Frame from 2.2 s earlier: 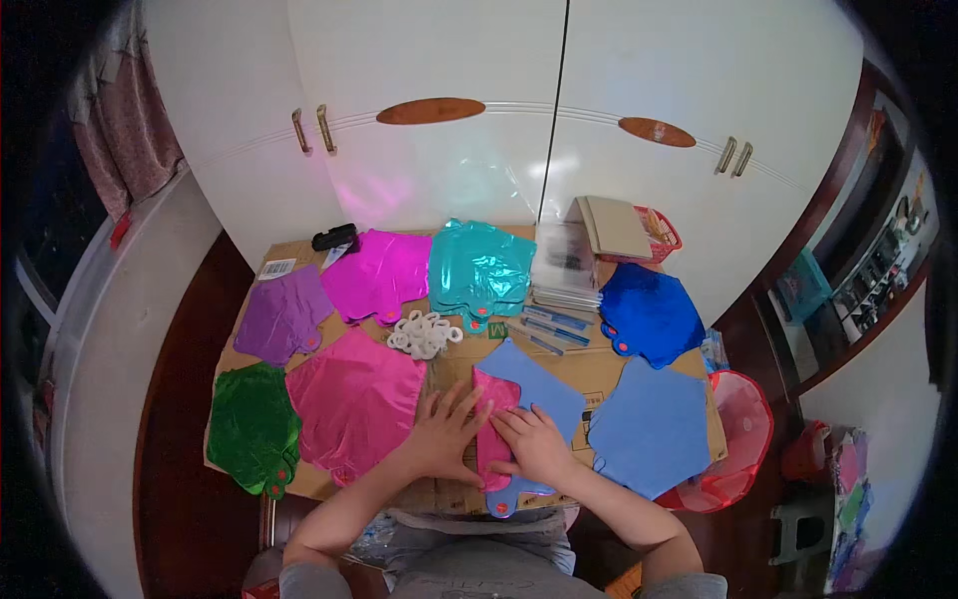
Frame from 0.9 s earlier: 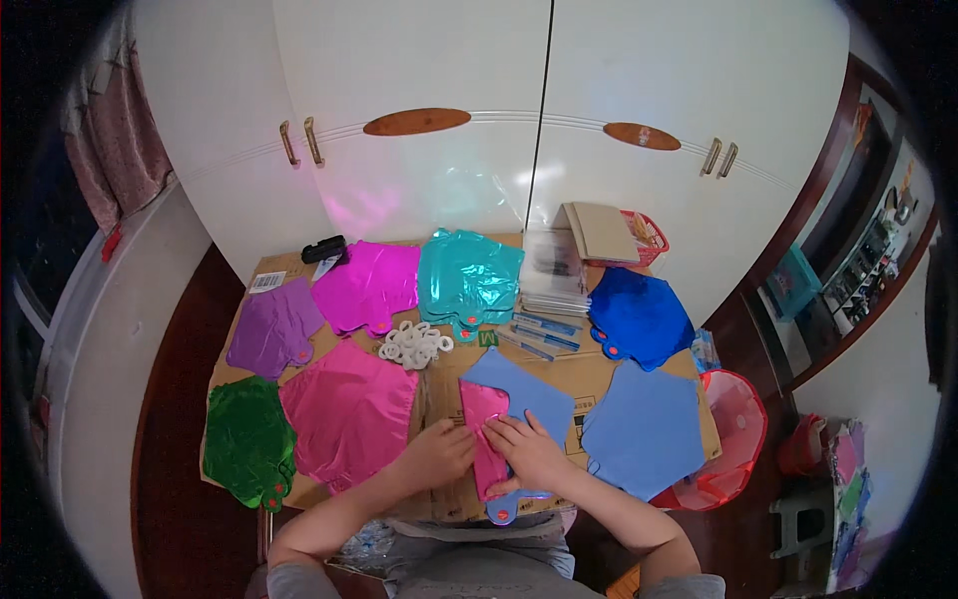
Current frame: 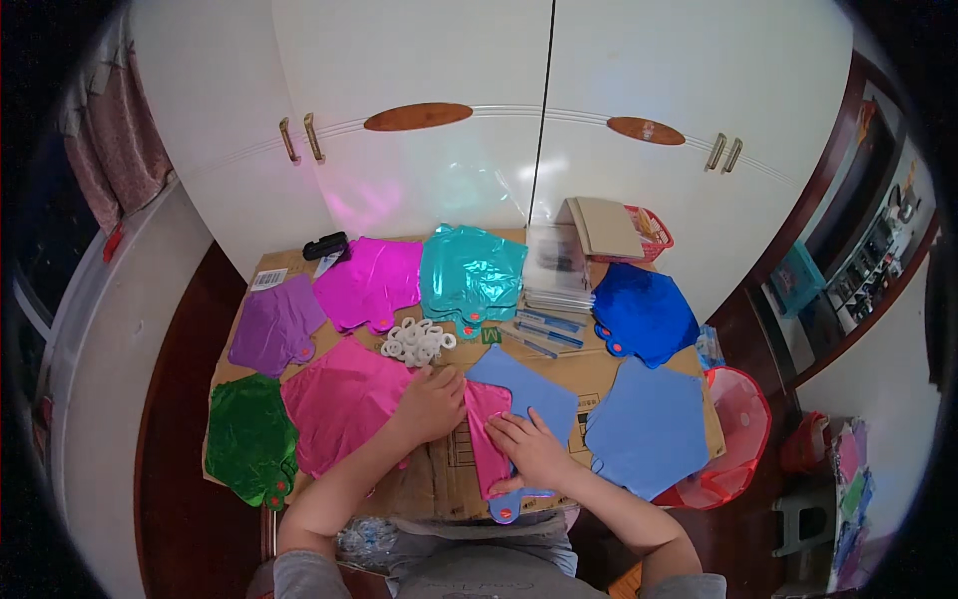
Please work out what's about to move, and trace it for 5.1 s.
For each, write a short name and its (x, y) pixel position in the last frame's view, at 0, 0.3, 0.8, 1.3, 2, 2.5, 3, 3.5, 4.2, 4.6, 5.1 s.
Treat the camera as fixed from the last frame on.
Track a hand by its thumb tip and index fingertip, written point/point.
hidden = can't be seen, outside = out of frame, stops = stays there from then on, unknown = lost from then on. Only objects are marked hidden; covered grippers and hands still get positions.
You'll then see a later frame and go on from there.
left hand: (464, 405)/(461, 382) (474, 453)/(475, 403) (489, 496)/(496, 415) (488, 485)/(491, 403) (490, 487)/(503, 410) unknown

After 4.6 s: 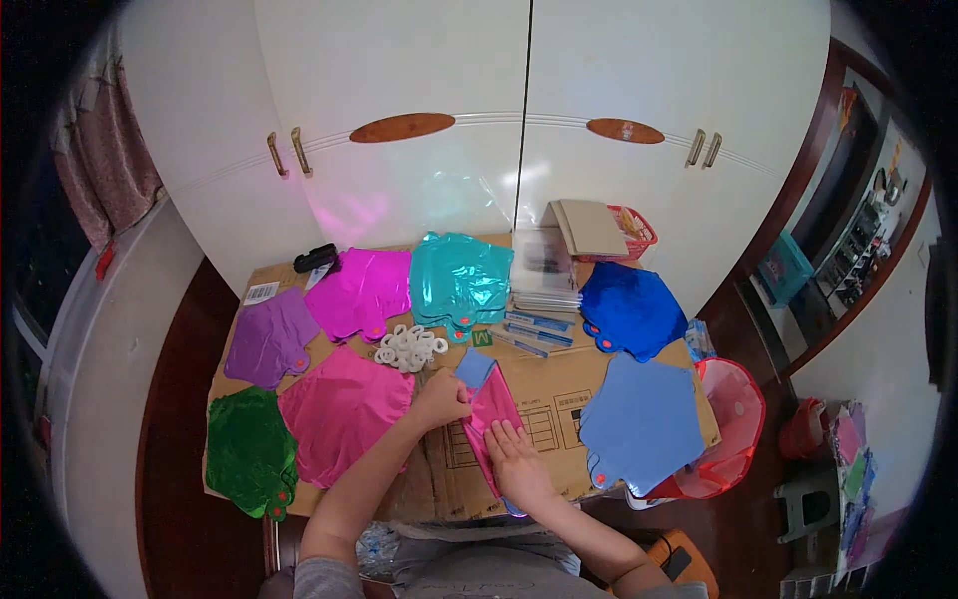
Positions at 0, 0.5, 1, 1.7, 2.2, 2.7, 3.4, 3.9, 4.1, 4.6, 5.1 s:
left hand: (467, 408)/(459, 404) (465, 411)/(457, 406) (489, 424)/(498, 415) (497, 415)/(507, 398) (501, 397)/(499, 383) (498, 398)/(491, 366) (499, 402)/(492, 366) (504, 406)/(491, 364) (505, 406)/(490, 363) (506, 407)/(492, 364) (469, 398)/(450, 362)

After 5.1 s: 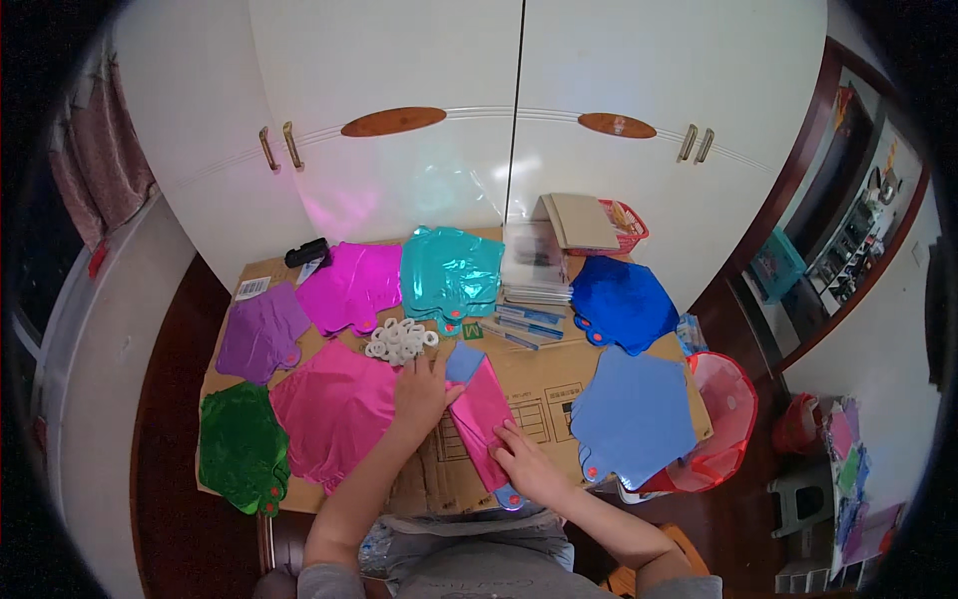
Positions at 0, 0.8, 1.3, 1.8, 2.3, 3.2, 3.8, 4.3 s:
pink and blue foil balloon bundle: (484, 419) (483, 420) (479, 413) (479, 415) (478, 414) (488, 442) (490, 444) (504, 446)
left hand: (459, 391)/(440, 356) (468, 429)/(445, 421) (463, 422)/(445, 411) (470, 425)/(449, 418) (468, 427)/(449, 418) (458, 435)/(466, 425) (463, 436)/(463, 422) (462, 446)/(468, 429)

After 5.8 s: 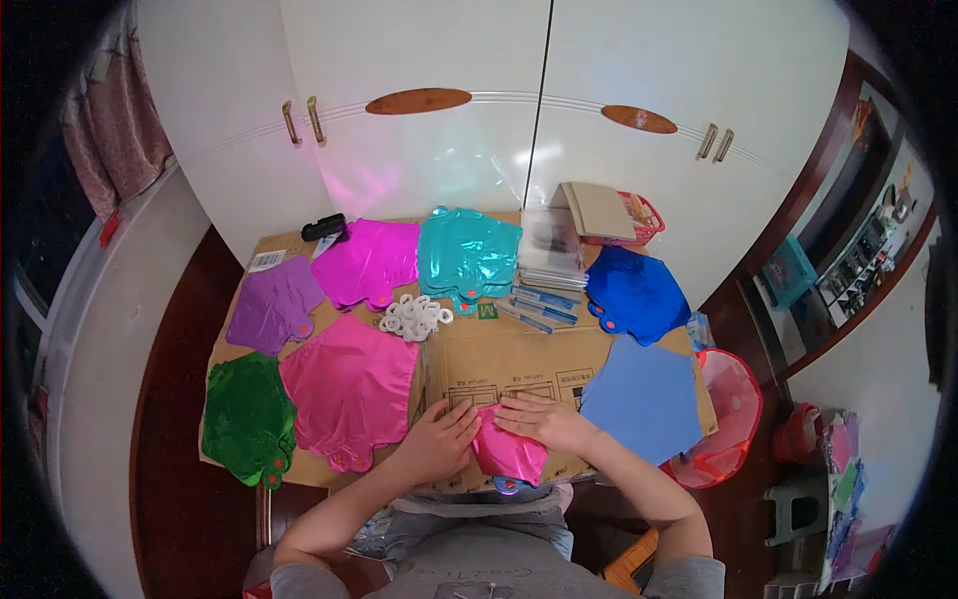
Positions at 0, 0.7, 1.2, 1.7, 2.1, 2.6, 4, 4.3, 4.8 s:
pink and blue foil balloon bundle: (509, 446) (505, 476) (489, 446) (483, 444) (486, 441) (488, 435) (493, 441) (499, 446) (491, 448)
left hand: (467, 450)/(476, 421) (474, 496)/(489, 482) (466, 458)/(459, 466) (458, 451)/(457, 452) (462, 450)/(451, 451) (463, 442)/(458, 444) (464, 428)/(458, 423) (461, 444)/(464, 439) (456, 450)/(459, 440)
right hand: (524, 433)/(499, 418) (526, 472)/(502, 451) (513, 460)/(515, 444) (506, 450)/(510, 438) (506, 436)/(508, 428) (512, 425)/(509, 421) (507, 413)/(504, 405) (517, 424)/(506, 414) (502, 441)/(497, 423)

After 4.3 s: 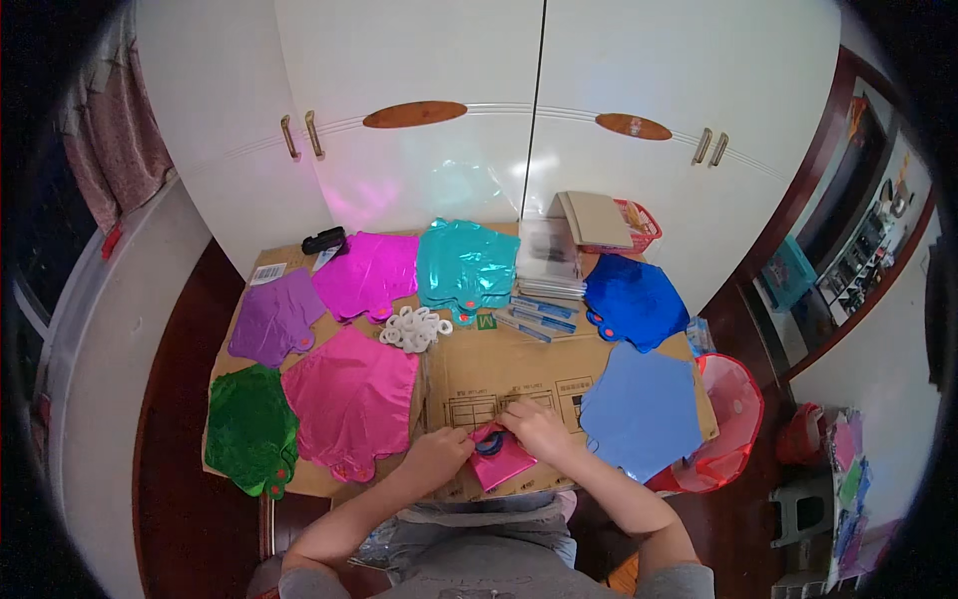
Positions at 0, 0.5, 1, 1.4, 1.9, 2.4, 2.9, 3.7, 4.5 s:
pink and blue foil balloon bundle: (500, 455) (492, 458) (492, 458) (492, 461) (494, 459) (495, 466) (511, 474) (478, 405) (476, 410)
cardboard backing card with blue flap: hidden hidden hidden hidden hidden hidden (533, 330) (479, 400) (479, 407)
left hand: (462, 454)/(465, 449) (457, 459)/(460, 450) (455, 465)/(462, 449) (482, 479)/(489, 432) (478, 487)/(480, 436) (471, 461)/(473, 432) (516, 341)/(517, 337) (465, 471)/(462, 436) (469, 485)/(482, 447)
right hand: (517, 433)/(506, 424) (502, 450)/(497, 433) (504, 455)/(501, 439) (505, 453)/(499, 437) (510, 448)/(503, 427) (494, 494)/(491, 442) (528, 481)/(521, 462) (477, 405)/(472, 383) (476, 411)/(462, 377)

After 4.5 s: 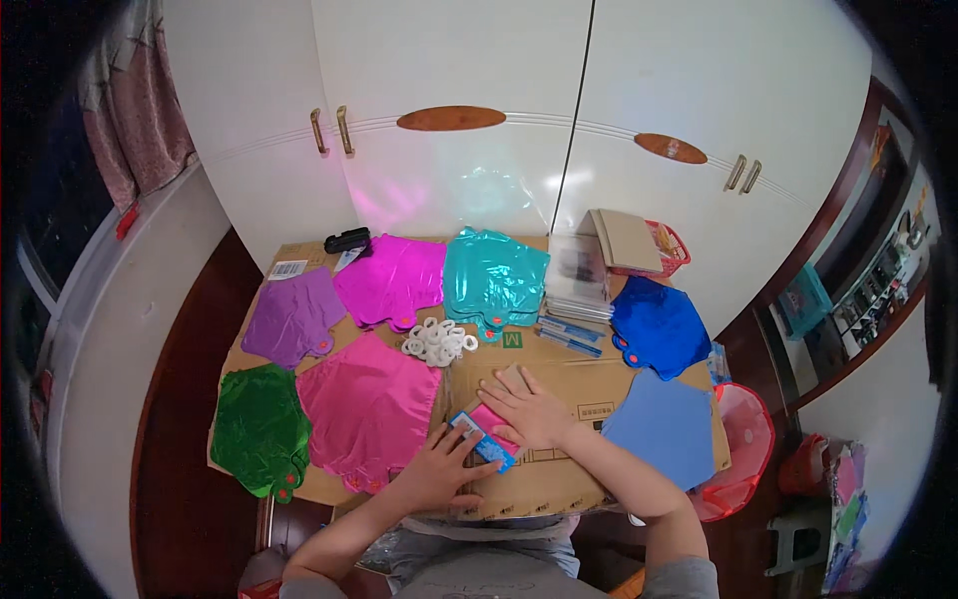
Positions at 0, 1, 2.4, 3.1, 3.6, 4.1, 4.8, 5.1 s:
pink and blue foil balloon bundle: (495, 428) (509, 444) (509, 446) (507, 443) (505, 444) (508, 440) (508, 439) (497, 423)
clear plastic bag: hidden hidden hidden hidden (570, 267) (572, 267) (577, 267) (580, 359)
left hand: (482, 502)/(499, 466) (525, 520)/(533, 478) (497, 493)/(514, 473) (496, 484)/(507, 466) (496, 478)/(507, 466) (499, 479)/(510, 468) (499, 478)/(510, 465) (495, 465)/(503, 448)
right hand: (495, 429)/(483, 393) (462, 342)/(460, 334) (509, 433)/(510, 427) (489, 408)/(482, 389) (566, 298)/(563, 298) (576, 286)/(578, 283) (589, 290)/(586, 287) (570, 396)/(573, 393)

